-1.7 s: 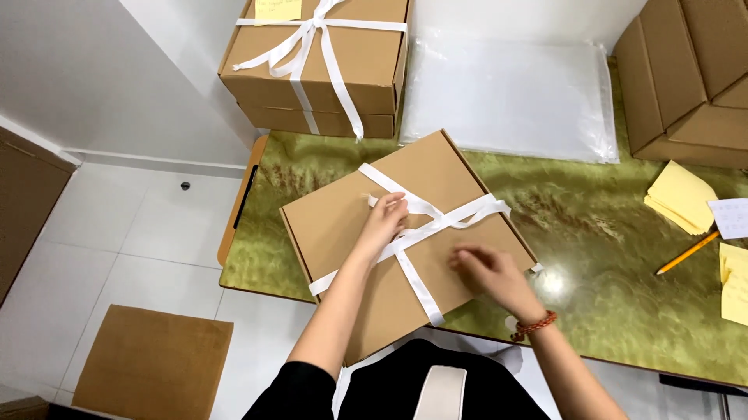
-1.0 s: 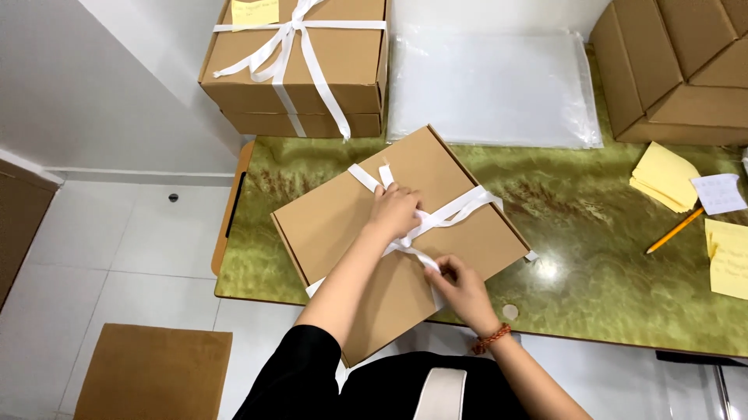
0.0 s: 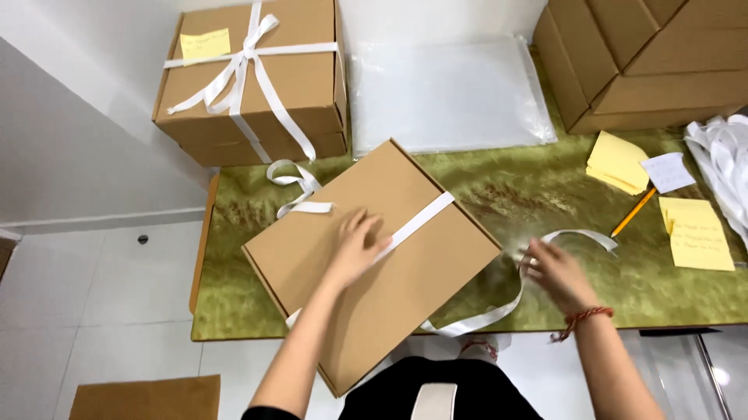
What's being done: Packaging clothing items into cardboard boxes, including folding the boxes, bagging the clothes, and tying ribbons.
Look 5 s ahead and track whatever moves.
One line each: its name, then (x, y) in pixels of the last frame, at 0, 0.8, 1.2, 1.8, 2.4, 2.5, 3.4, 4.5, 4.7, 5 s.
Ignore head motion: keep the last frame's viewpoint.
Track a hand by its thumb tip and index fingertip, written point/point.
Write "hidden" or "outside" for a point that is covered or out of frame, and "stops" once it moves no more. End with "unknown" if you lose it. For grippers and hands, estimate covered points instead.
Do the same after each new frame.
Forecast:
flat brown cardboard box: (369, 264) (368, 247) (404, 243) (513, 235) (577, 213) (594, 214) (450, 194) (398, 211) (399, 222) (425, 256)
long white ribbon: (397, 237) (368, 248) (407, 145) (340, 170) (372, 179) (393, 186) (237, 304) outside outside outside
left hand: (389, 239)/(381, 218) (418, 241)/(418, 216) (424, 165)/(412, 145) (332, 166)/(337, 162) (407, 194)/(397, 178) (444, 209)/(437, 182) (187, 346)/(160, 365) outside outside outside
right hand: (532, 243)/(532, 241) (468, 241)/(462, 242) (517, 236)/(513, 237) (638, 244)/(612, 243) (718, 247)/(688, 252) (745, 253)/(712, 256) (559, 200)/(544, 196) (487, 218)/(480, 228) (482, 237)/(474, 232) (477, 303)/(468, 315)

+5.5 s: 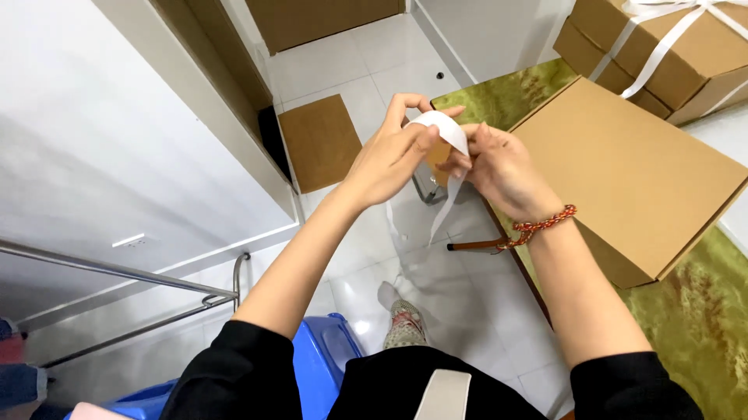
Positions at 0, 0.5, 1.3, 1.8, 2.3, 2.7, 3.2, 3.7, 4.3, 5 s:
long white ribbon: (444, 128) (439, 130) (484, 141) (500, 167) (506, 144) (521, 127) (492, 148) (507, 147) (508, 125) (422, 128)
left hand: (438, 127)/(443, 149) (336, 105)/(363, 111) (431, 140)/(456, 136) (503, 155)/(531, 136) (494, 142)/(509, 118) (507, 134)/(522, 105) (500, 141)/(511, 110) (498, 142)/(511, 119) (505, 102)/(529, 93) (314, 53)/(314, 27)
right hand: (479, 123)/(445, 134) (523, 142)/(518, 160) (540, 149)/(533, 165) (516, 166)/(480, 163) (525, 136)/(516, 151) (548, 124)/(538, 139) (520, 130)/(487, 139) (524, 132)/(517, 150) (498, 140)/(468, 138) (512, 210)/(503, 215)

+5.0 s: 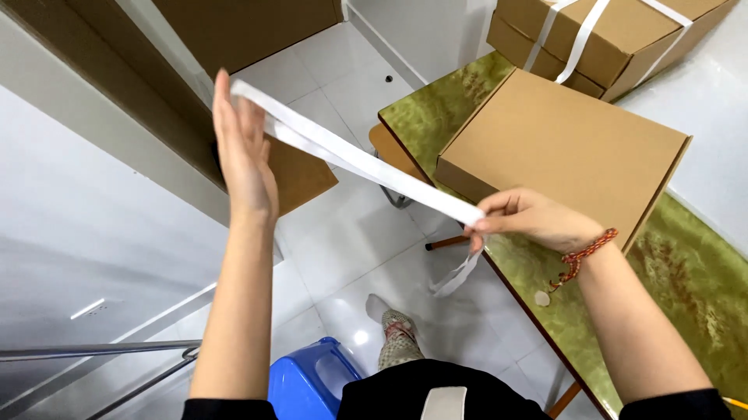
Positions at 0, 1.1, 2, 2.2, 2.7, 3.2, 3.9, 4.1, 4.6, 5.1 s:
long white ribbon: (362, 161) (476, 149) (477, 162) (461, 188) (416, 206) (397, 151) (593, 172) (705, 187) outside outside
left hand: (225, 107)/(225, 75) (426, 202)/(438, 200) (462, 264)/(466, 275) (447, 275)/(450, 291) (462, 173)/(462, 192) (391, 68)/(397, 55) (683, 146)/(695, 148) outside outside outside
right hand: (471, 226)/(463, 231) (487, 150)/(474, 168) (506, 53)/(490, 51) (494, 103)/(481, 95) (407, 198)/(404, 199) (418, 255)/(418, 257) (589, 269)/(540, 230) (720, 236)/(666, 245) outside outside/(715, 388)

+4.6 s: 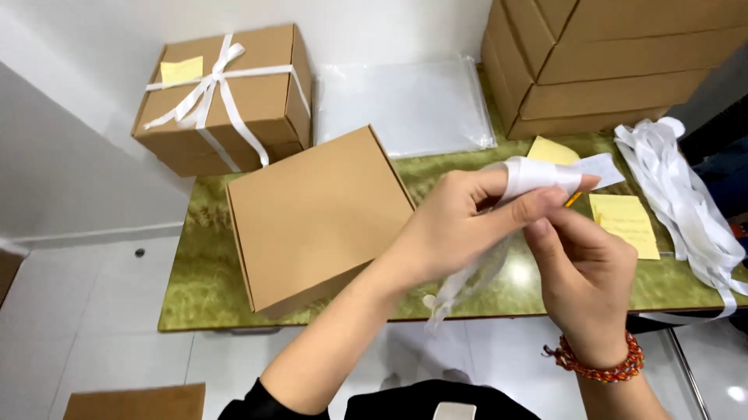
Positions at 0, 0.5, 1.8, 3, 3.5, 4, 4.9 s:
long white ribbon: (520, 204) (561, 280) (656, 302) (642, 314) (689, 336) outside (674, 204)
left hand: (554, 200)/(577, 189) (634, 247)/(661, 254) (741, 226)/outside outside/(729, 306) outside outside (645, 151)/(640, 159)
right hand: (532, 222)/(524, 215) (567, 284)/(565, 316) (619, 339)/(587, 321) (632, 286)/(620, 286) outside outside/(702, 324) (685, 247)/(699, 235)

